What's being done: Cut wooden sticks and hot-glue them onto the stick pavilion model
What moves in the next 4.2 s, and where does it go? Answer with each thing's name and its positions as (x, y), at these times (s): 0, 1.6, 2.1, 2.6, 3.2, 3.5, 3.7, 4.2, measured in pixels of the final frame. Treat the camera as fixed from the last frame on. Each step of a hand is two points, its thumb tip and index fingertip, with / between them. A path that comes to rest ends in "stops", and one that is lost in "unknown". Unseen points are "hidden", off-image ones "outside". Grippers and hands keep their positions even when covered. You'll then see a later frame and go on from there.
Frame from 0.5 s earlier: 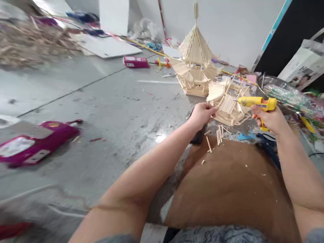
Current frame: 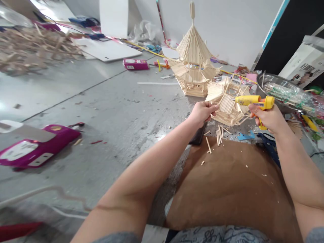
yellow hot glue gun: hidden (245, 94) hidden hidden (245, 95) (263, 104) (278, 113) (284, 123)
left hand: (219, 105)/(214, 111) (221, 106)/(216, 109) (219, 105)/(216, 110) (220, 105)/(216, 109) (220, 104)/(215, 109) (215, 106)/(214, 111) (212, 107)/(210, 111) (210, 129)/(209, 128)

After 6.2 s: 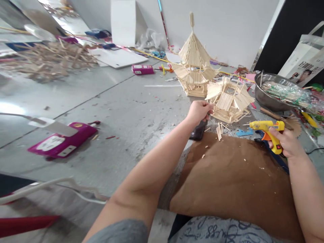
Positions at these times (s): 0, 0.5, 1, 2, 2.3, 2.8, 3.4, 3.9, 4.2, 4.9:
yellow hot glue gun: (268, 128) (267, 128) (266, 129) (246, 87) (243, 86) (236, 85) (234, 84) (234, 84) (241, 84) (242, 88)
thin wooden stick: (213, 103) (218, 100) stops
left hand: (214, 105)/(212, 110) (217, 102)/(216, 106) (218, 101)/(217, 103) (213, 106)/(212, 110) stops
right hand: (269, 129)/(268, 131) (267, 129)/(267, 132) (266, 129)/(266, 133) (238, 91)/(242, 95) unknown

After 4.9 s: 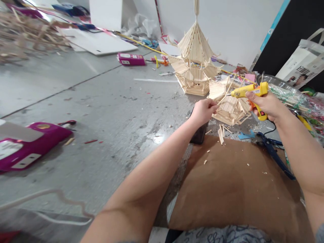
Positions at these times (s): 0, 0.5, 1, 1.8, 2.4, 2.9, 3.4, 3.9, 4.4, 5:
yellow hot glue gun: (252, 91) (251, 92) (250, 91) (237, 94) (242, 92) (251, 90) (248, 89) (245, 88) stops
left hand: (217, 108)/(216, 110) (217, 106)/(216, 110) (218, 106)/(216, 111) (218, 104)/(213, 109) (219, 105)/(214, 110) (220, 105)/(216, 111) (221, 104)/(215, 109) (222, 104)/(217, 108) (223, 104)/(218, 107) (219, 105)/(219, 107)
right hand: (244, 94)/(248, 100) (244, 92)/(249, 100) (241, 94)/(247, 101) (230, 103)/(235, 102) (233, 100)/(240, 102) (244, 97)/(246, 102) unknown

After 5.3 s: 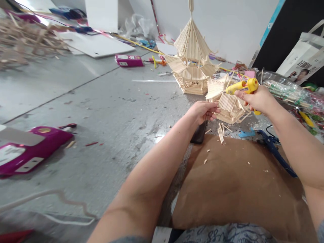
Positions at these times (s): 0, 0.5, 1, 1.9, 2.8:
yellow hot glue gun: (244, 86) (262, 92) (284, 116) (287, 119) (288, 116)
thin wooden stick: hidden hidden hidden (221, 128) (227, 124)
thin wooden stick: hidden (221, 136) (221, 136) (220, 137) (215, 144)
left hand: (219, 105)/(218, 107) (212, 103)/(209, 109) (216, 134)/(220, 135) (219, 134)/(220, 135) (224, 125)/(227, 119)
right hand: (236, 93)/(242, 98) (254, 95)/(254, 99) (285, 118)/(275, 121) (286, 122)/(277, 122) (288, 118)/(280, 121)

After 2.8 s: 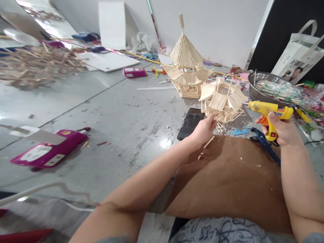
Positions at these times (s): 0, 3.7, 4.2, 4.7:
yellow hot glue gun: (270, 111) (245, 98) (244, 98) (257, 98)
thin wooden stick: (219, 122) (225, 108) (224, 108) (223, 111)
left hand: (216, 124)/(219, 118) (225, 112)/(223, 116) (225, 113)/(222, 116) (225, 116)/(222, 120)
right hand: (269, 113)/(264, 116) (241, 105)/(243, 111) (241, 105)/(240, 107) (252, 105)/(252, 108)

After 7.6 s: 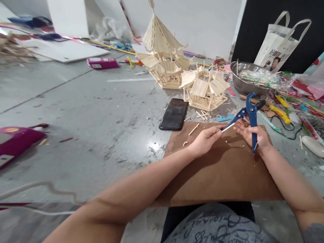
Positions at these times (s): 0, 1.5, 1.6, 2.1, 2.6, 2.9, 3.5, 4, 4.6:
blue cutting pliers: (250, 116) (233, 127) (232, 128) stops
thin wooden stick: (227, 128) (219, 127) stops
left hand: (223, 133)/(222, 140) (215, 130)/(219, 132) (216, 131)/(219, 134) (217, 132)/(219, 136) stops
right hand: (248, 127)/(241, 120) (236, 136)/(234, 124) (236, 138)/(234, 125) (235, 138)/(232, 127) stops

